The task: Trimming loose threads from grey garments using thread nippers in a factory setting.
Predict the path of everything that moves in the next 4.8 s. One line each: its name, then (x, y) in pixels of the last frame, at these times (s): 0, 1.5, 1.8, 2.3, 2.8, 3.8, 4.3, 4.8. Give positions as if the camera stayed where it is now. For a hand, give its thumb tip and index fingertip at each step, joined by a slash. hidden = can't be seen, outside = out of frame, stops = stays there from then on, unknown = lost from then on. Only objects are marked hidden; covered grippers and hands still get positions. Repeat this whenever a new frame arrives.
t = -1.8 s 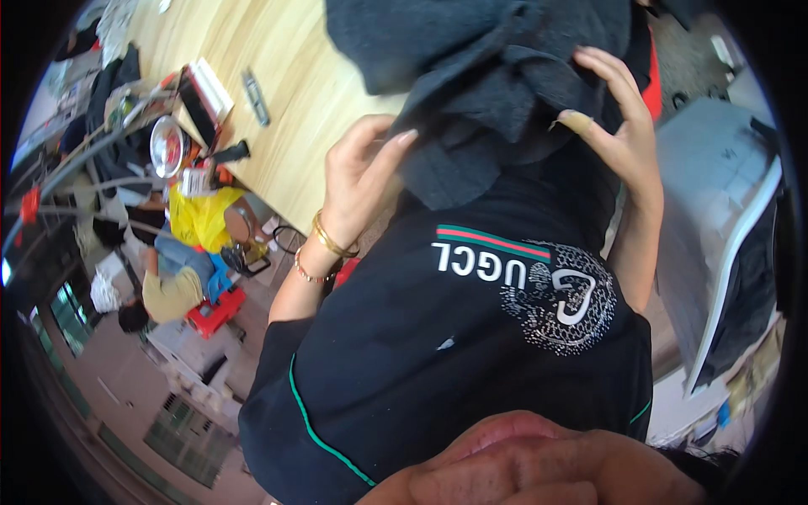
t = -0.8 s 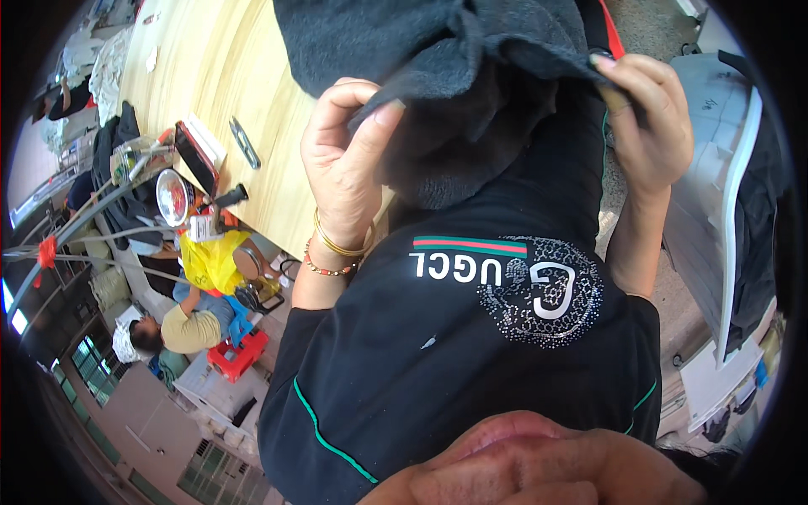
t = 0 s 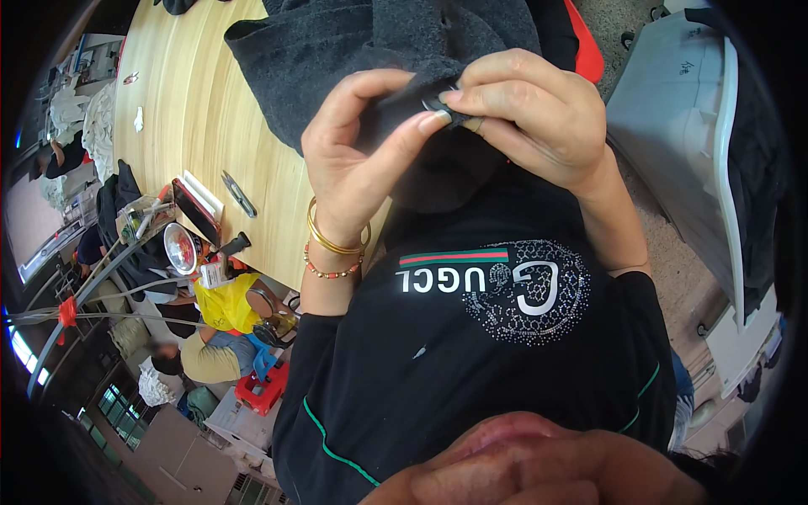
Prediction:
dark grey buttoned cardigan: (385, 57) (370, 68) (365, 66) (366, 70) (378, 82) (395, 102) (383, 87) (355, 83)
left hand: (437, 122)/(411, 83) (410, 124)/(402, 106) (421, 123)/(407, 105) (416, 118)/(409, 107) (383, 122)/(397, 114) (358, 198)/(360, 191) (392, 159)/(389, 146) (487, 143)/(475, 128)
right hand: (463, 115)/(461, 97) (468, 113)/(437, 90) (451, 116)/(446, 86) (457, 118)/(449, 97) (475, 126)/(459, 91) (520, 129)/(504, 104) (549, 100)/(541, 87) (511, 174)/(476, 157)

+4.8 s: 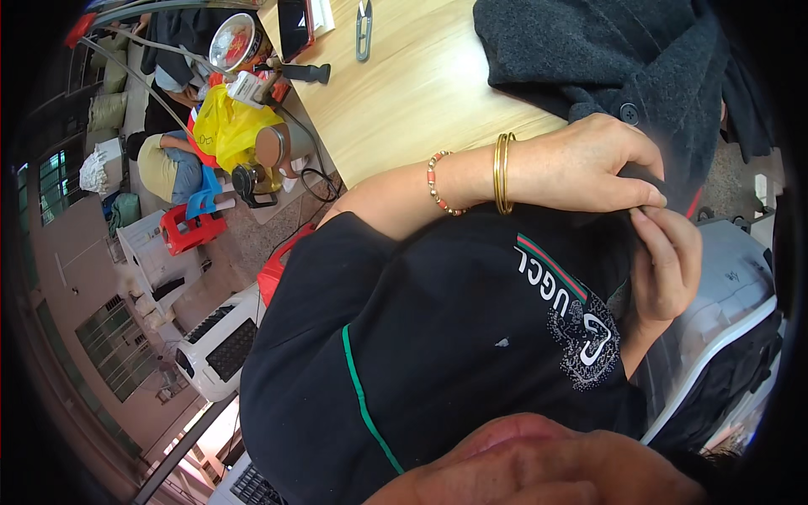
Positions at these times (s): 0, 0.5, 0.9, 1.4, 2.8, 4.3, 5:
dark grey buttoned cardigan: (606, 69) (628, 51) (670, 102) (658, 108) (627, 131) (720, 416) hidden
left hand: (653, 209)/(646, 188) (649, 217)/(668, 177) (619, 198)/(639, 170) (616, 189)/(633, 172) outside (663, 87)/(674, 63) unknown
right hand: (637, 238)/(644, 211) (657, 213)/(674, 200) (648, 213)/(661, 183) (636, 205)/(649, 193) (640, 218)/(639, 203) (719, 422)/(717, 435) (680, 247)/(698, 243)

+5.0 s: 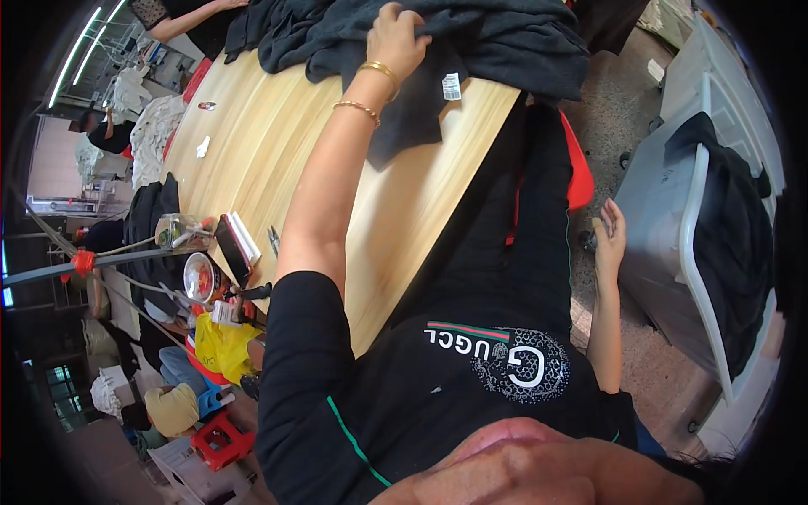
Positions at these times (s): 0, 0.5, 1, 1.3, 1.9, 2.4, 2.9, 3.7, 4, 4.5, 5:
dark grey buttoned cardigan: (379, 35) (353, 13) (299, 50) (413, 130) (409, 138) (408, 89) (398, 163) (415, 212) stops
metal thread nippers: (274, 241) (274, 241) (274, 241) (274, 241) (274, 241) (274, 241) hidden hidden hidden hidden (274, 166)
left hand: (424, 35)/(418, 17) outside (156, 65)/(189, 7) (344, 138)/(340, 126) (301, 122)/(308, 109) (112, 142)/(123, 100) (159, 109)/(172, 88) (251, 241)/(251, 243) (257, 246)/(250, 239) (248, 242)/(245, 244) (288, 180)/(280, 181)
right hand: (596, 221)/(609, 201) (546, 242)/(556, 216) (545, 240)/(554, 217) (544, 241)/(552, 217) (452, 237)/(445, 197) (722, 160)/(718, 118) unknown

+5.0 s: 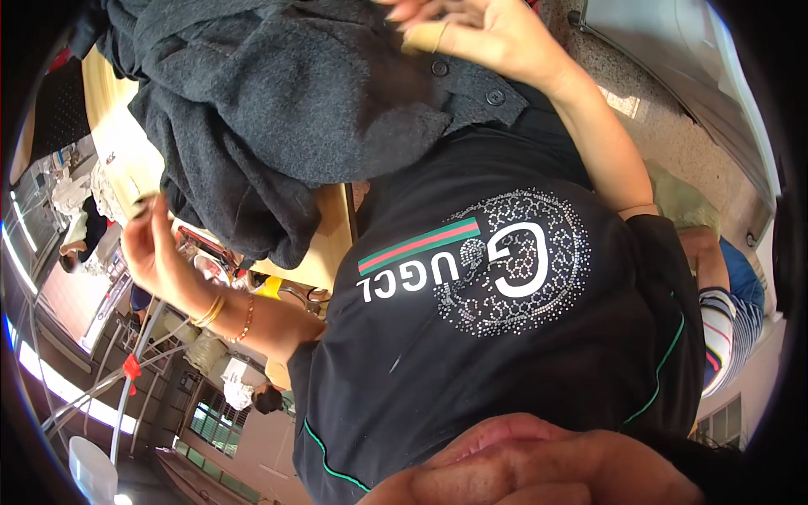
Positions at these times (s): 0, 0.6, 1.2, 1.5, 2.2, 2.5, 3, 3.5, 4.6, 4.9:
dark grey buttoned cardigan: (297, 107) (297, 107) (311, 105) (307, 102) (262, 130) (262, 130) (279, 113) (300, 108) (296, 114) (295, 115)
metal thread nippers: (145, 201) (426, 18) (427, 15) hidden hidden hidden hidden (475, 16) (448, 13) (446, 15)
left hand: (161, 201)/(156, 209) (323, 43)/(283, 20) (289, 5)/(296, 9) outside/(281, 7) (278, 3)/(284, 7) (280, 6)/(285, 11) (352, 13)/(353, 1) (400, 16)/(404, 35) unknown
right hand: (408, 35)/(387, 0) (400, 46)/(405, 18) (398, 32)/(396, 10) outside outside outside outside (472, 34)/outside (452, 27)/outside (449, 26)/outside

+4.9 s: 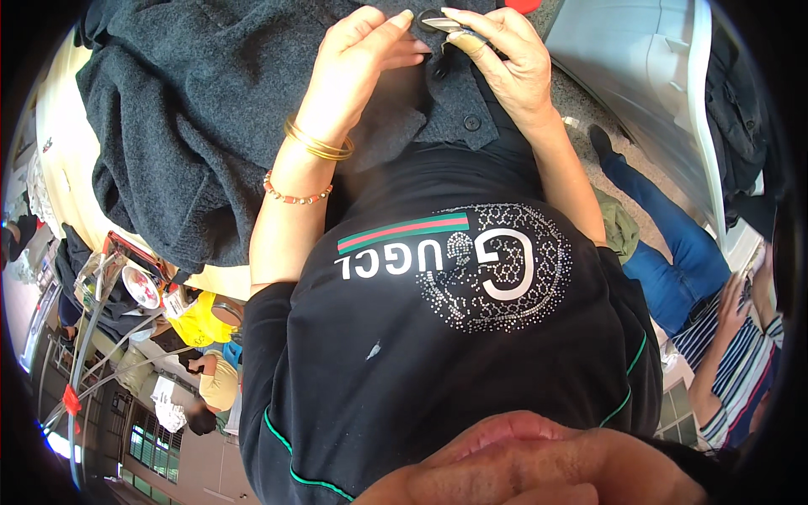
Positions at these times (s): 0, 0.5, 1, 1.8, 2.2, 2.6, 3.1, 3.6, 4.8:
dark grey buttoned cardigan: (265, 107) (273, 99) (280, 105) (279, 110) (279, 110) (279, 108) (281, 106) (292, 98) (285, 110)
metal thread nippers: (451, 28) (502, 27) (501, 66) (482, 80) (484, 81) (482, 81) (490, 68) hidden (523, 107)
left hand: (398, 19)/(406, 36) (437, 57)/(438, 48) (423, 55)/(426, 67) (437, 56)/(436, 72) (433, 56)/(435, 72) (436, 56)/(435, 72) (433, 54)/(434, 70) (434, 49)/(449, 56) (476, 87)/(474, 97)
right hand: (454, 39)/(451, 7) (513, 42)/(519, 11) (498, 80)/(501, 51) (485, 94)/(484, 65) (488, 98)/(488, 68) (484, 95)/(485, 66) (489, 80)/(482, 56) (480, 43)/(480, 52) (518, 120)/(521, 85)

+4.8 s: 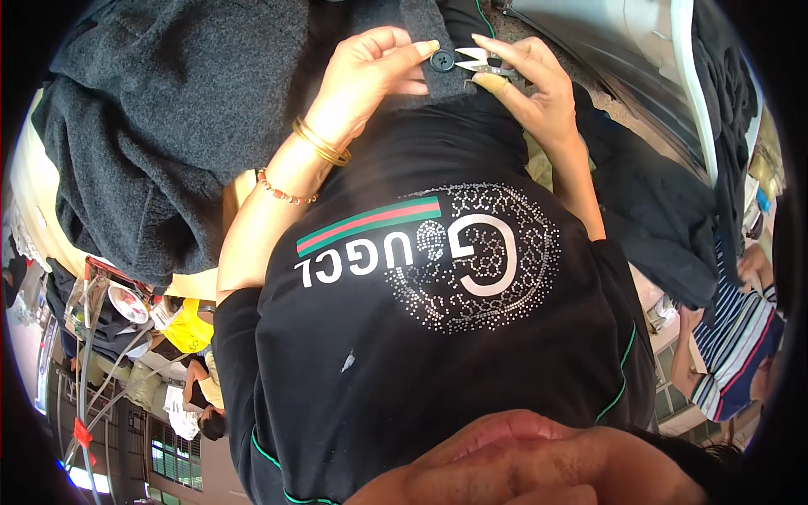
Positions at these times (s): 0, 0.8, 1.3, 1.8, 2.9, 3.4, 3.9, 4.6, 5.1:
dark grey buttoned cardigan: (215, 107) (212, 110) (185, 123) (185, 123) (185, 123) (192, 108) (180, 114) (198, 106) (175, 119)
metal thread nippers: (484, 63) (471, 67) (433, 15) hidden hidden hidden hidden hidden hidden
left hand: (426, 47)/(426, 58) (426, 49)/(424, 50) (428, 34)/(432, 18) (58, 225)/(71, 187) (111, 239)/(108, 237) (83, 216)/(70, 208) (63, 263)/(52, 241) (89, 194)/(73, 203) unknown
right hand: (480, 78)/(478, 39) (467, 80)/(463, 50) (433, 44)/outside (579, 435)/(440, 423) (495, 489)/outside outside outside outside unknown

